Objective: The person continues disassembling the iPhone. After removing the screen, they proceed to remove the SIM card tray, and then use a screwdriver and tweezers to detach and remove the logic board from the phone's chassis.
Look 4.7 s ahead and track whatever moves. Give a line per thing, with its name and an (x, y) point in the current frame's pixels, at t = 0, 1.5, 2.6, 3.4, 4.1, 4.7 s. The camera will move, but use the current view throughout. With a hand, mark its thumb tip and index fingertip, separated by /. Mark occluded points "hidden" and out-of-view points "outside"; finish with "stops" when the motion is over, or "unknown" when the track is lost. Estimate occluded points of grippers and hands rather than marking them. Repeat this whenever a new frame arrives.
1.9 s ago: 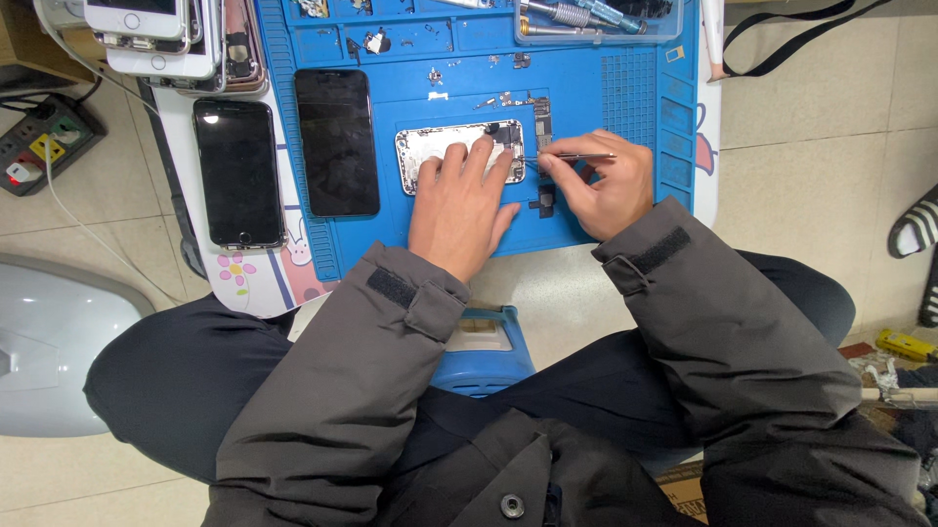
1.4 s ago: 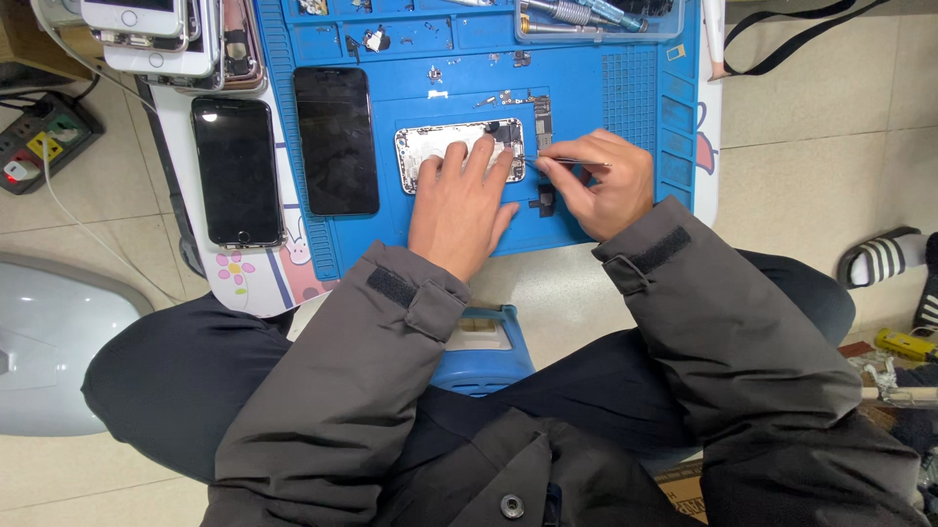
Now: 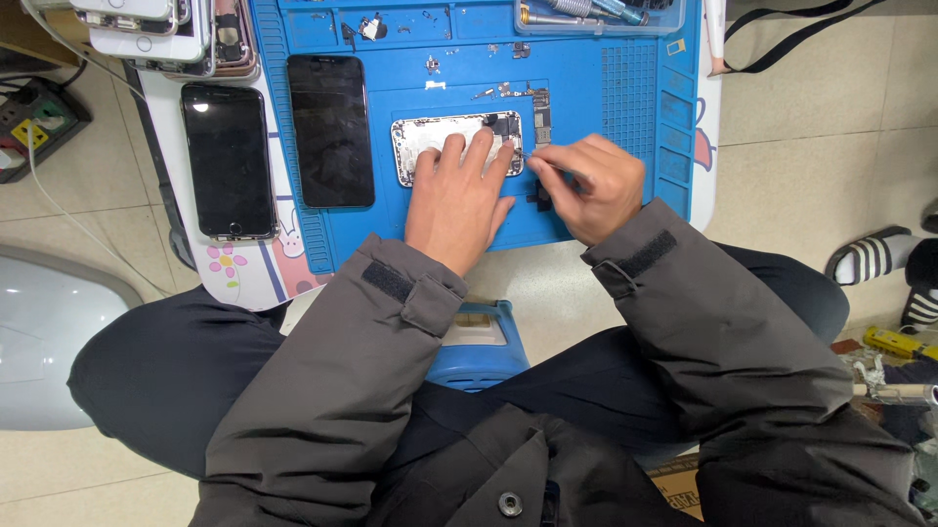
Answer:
metal tweezers: (557, 170) (565, 156) (570, 153) (632, 109) (745, 135) (735, 126)
left hand: (511, 195)/(508, 150) (511, 197)/(513, 152) (513, 200)/(514, 154) (516, 198)/(512, 148) (497, 148)/(505, 146) (483, 137)/(482, 148)
right hand: (534, 156)/(529, 155) (547, 142)/(542, 142) (553, 143)/(551, 146) (594, 102)/(595, 100) (723, 123)/(721, 123) (714, 117)/(709, 120)

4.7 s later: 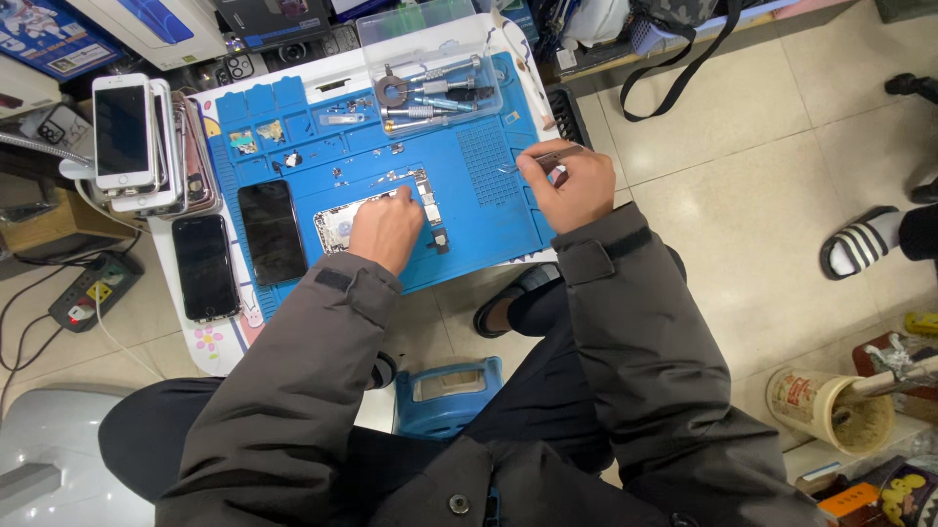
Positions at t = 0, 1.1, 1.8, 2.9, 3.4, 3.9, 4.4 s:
metal tweezers: (542, 158) (540, 161) (538, 160) (533, 161) (531, 162) (524, 164) (296, 178)
left hand: (398, 214)/(400, 222) (400, 206)/(401, 207) (401, 206)/(402, 204) (407, 203)/(406, 204) (405, 203)/(404, 203) (408, 201)/(405, 203) (418, 196)/(423, 196)
right hand: (523, 156)/(524, 160) (521, 160)/(521, 161) (520, 161)/(519, 163) (513, 160)/(513, 162) (515, 160)/(512, 164) (508, 163)/(506, 166) (273, 182)/(253, 170)

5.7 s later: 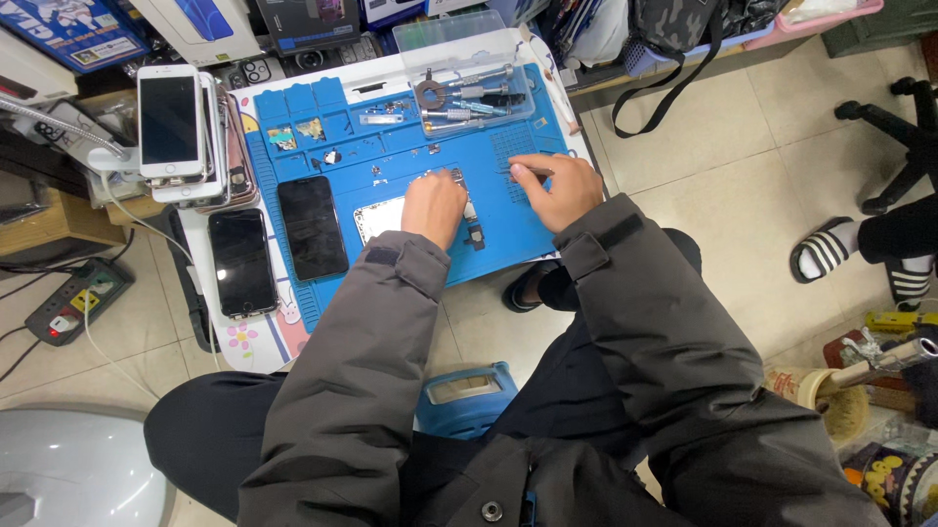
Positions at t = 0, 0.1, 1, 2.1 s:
left hand: (441, 196)/(444, 202) (444, 197)/(444, 204) (444, 199)/(443, 203) (435, 232)/(433, 229)

